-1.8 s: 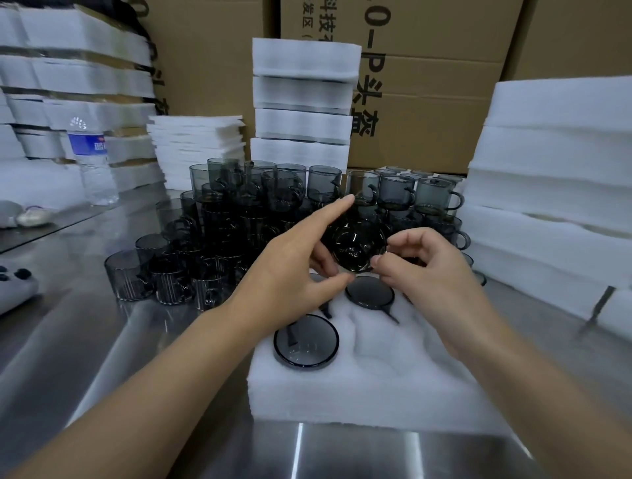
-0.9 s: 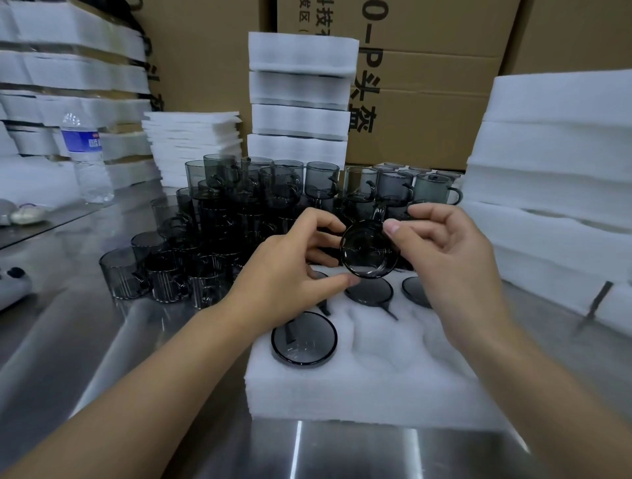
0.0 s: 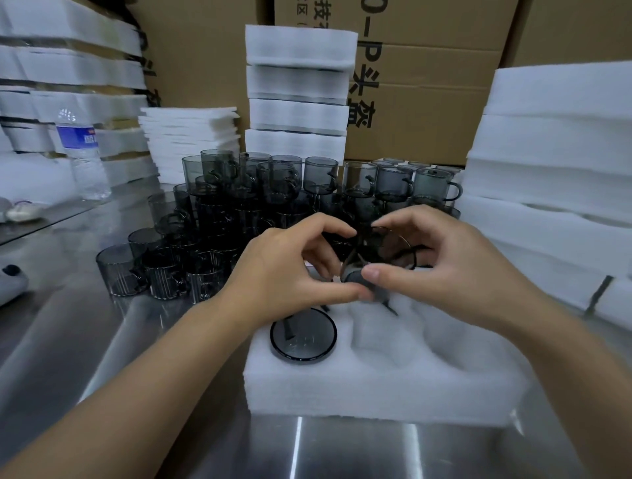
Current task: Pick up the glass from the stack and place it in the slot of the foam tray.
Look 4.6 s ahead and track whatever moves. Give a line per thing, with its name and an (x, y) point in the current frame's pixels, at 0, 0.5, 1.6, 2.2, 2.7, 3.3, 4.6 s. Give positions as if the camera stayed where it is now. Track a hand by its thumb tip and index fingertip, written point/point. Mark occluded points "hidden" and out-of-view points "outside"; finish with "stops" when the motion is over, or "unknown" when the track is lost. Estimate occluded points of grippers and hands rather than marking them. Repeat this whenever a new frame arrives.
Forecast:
smoky gray glass mug: (380, 262) (382, 316) (382, 338) stops
smoky gray glass mug: (283, 178) (283, 178) (283, 178) (283, 178) (283, 178) (285, 175) (391, 226)
left hand: (370, 295)/(360, 235) (352, 255)/(367, 250) (361, 335)/(364, 262) (355, 337)/(365, 276) (273, 225)/(252, 193) (306, 187)/(293, 164) (387, 283)/(364, 173)
right hand: (368, 276)/(362, 228) (385, 337)/(358, 284) (378, 303)/(357, 263) (381, 335)/(361, 269) (379, 337)/(362, 269) (379, 336)/(362, 269) (396, 205)/(394, 213)

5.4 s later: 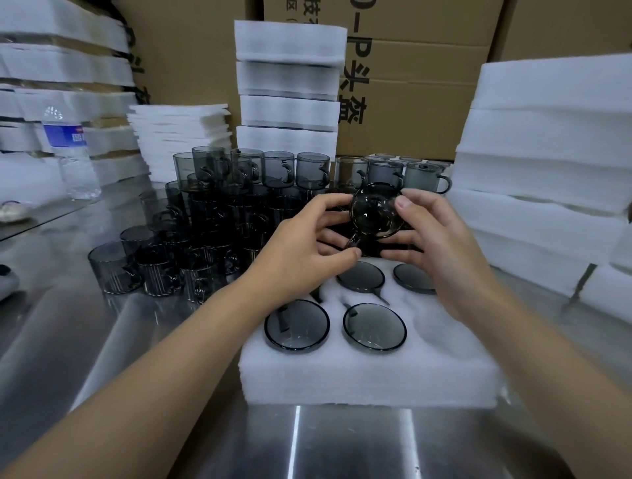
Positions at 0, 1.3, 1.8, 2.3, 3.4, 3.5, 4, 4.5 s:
smoky gray glass mug: (376, 210) (385, 230) (462, 303) (454, 315) (449, 330) stops
left hand: (361, 251)/(359, 197) (327, 226)/(349, 180) (351, 240)/(374, 236) (368, 249)/(393, 252) (408, 347)/(435, 324) (406, 346)/(436, 323) (285, 213)/(289, 185) (285, 228)/(290, 198)
right hand: (398, 195)/(395, 188) (362, 253)/(379, 189) (476, 343)/(424, 279) (471, 371)/(420, 294) (456, 319)/(487, 292) (456, 320)/(486, 292) (427, 287)/(471, 283) (382, 250)/(430, 261)

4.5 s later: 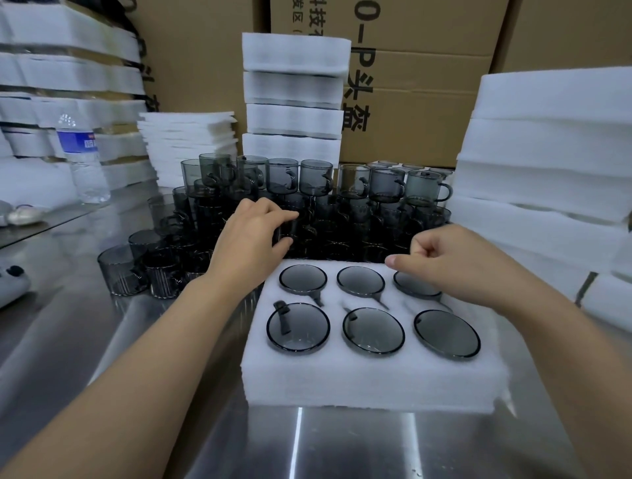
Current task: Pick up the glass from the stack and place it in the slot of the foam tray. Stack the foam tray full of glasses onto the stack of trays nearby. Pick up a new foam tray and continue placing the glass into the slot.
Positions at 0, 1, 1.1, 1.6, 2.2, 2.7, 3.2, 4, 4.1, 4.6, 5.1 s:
smoky gray glass mug: (373, 331) (373, 331) (370, 331) outside (385, 118) (405, 131) (401, 77) hidden hidden hidden hidden
smoky gray glass mug: (446, 334) (446, 334) (442, 330) outside hidden hidden (434, 123) hidden hidden hidden hidden
white foam tray with glasses: (369, 337) (369, 337) (365, 337) outside (390, 139) (406, 152) stops
white six-slot foam tray: (555, 96) (555, 96) (555, 96) (555, 96) (555, 96) (555, 96) (555, 96) (452, 145) (441, 170) (395, 272) (361, 347)
left hand: (288, 233)/(293, 204) (336, 411)/(310, 354) outside/(268, 404) (334, 63)/outside (315, 143)/(325, 138) (341, 142)/(349, 138) (274, 163)/(288, 163) (273, 217)/(297, 200) unknown
right hand: (382, 256)/(429, 267) (451, 441)/(425, 322) (455, 424)/(421, 316) outside (418, 127)/(411, 120) (429, 154)/(427, 148) (539, 61)/(606, 20) (507, 144)/(476, 172) unknown

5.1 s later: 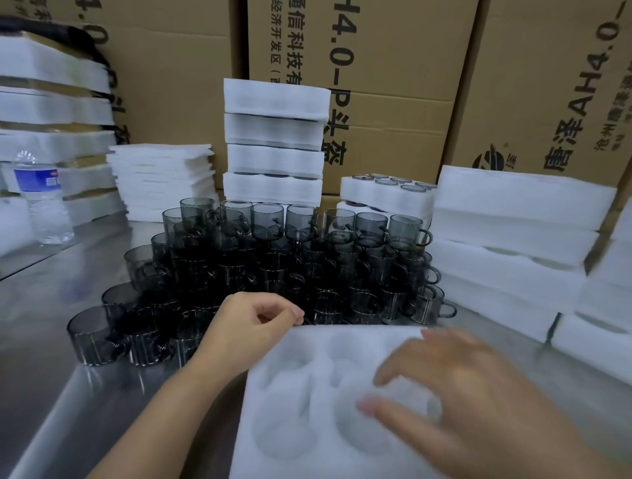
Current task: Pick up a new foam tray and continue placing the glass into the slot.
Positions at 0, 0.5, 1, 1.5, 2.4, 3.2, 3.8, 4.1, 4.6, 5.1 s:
smoky gray glass mug: hidden (298, 274) (309, 268) (344, 266) (325, 289) (315, 307) (292, 334) (290, 335) (287, 338) (290, 350)

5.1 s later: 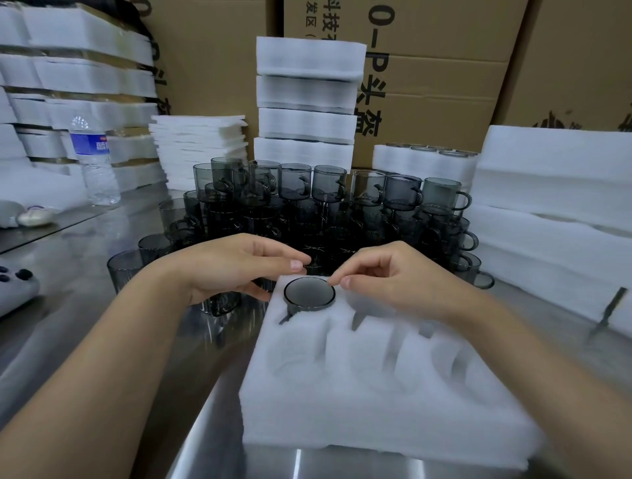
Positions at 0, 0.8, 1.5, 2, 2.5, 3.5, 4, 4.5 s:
smoky gray glass mug: (264, 180) (264, 180) (264, 180) (268, 177) (276, 159) (380, 236) (384, 236) (385, 240)
left hand: (301, 270)/(316, 264) (265, 213)/(262, 183) (277, 206)/(263, 173) (283, 192)/(263, 163) (288, 181)/(283, 142) (387, 263)/(367, 187) (384, 268)/(371, 219) (384, 273)/(367, 213)
right hand: (337, 279)/(324, 285) (336, 291)/(326, 298) (334, 292)/(325, 299) (333, 296)/(324, 299) (331, 287)/(329, 295) (395, 231)/(387, 235) (401, 247)/(392, 223) (397, 247)/(388, 223)

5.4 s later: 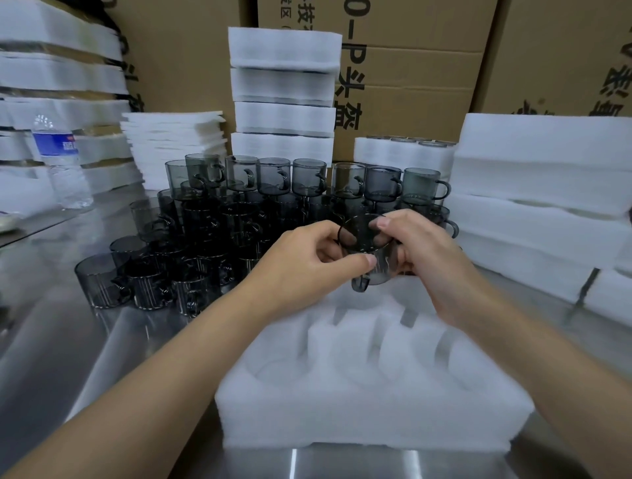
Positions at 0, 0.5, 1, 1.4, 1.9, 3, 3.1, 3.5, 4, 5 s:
smoky gray glass mug: (367, 250) (361, 273) (356, 277) (353, 280) (354, 283) (355, 292) stops
smoky gray glass mug: (179, 177) (179, 177) (179, 177) (179, 177) (179, 177) (179, 177) (179, 177) (179, 177) (180, 173) (307, 165)
left hand: (378, 258)/(363, 247) (372, 274)/(370, 250) (366, 287)/(372, 254) (352, 285)/(367, 234) (355, 300)/(365, 240) (347, 272)/(346, 259) (311, 222)/(308, 218) (224, 208)/(191, 168) (218, 193)/(192, 160) (333, 196)/(314, 173)
right hand: (379, 221)/(370, 232) (363, 242)/(358, 251) (360, 245)/(353, 257) (361, 241)/(359, 266) (358, 249)/(356, 263) (357, 268)/(360, 282) (357, 268)/(360, 284) (358, 269)/(359, 284) (358, 267)/(359, 285) (370, 227)/(369, 244)

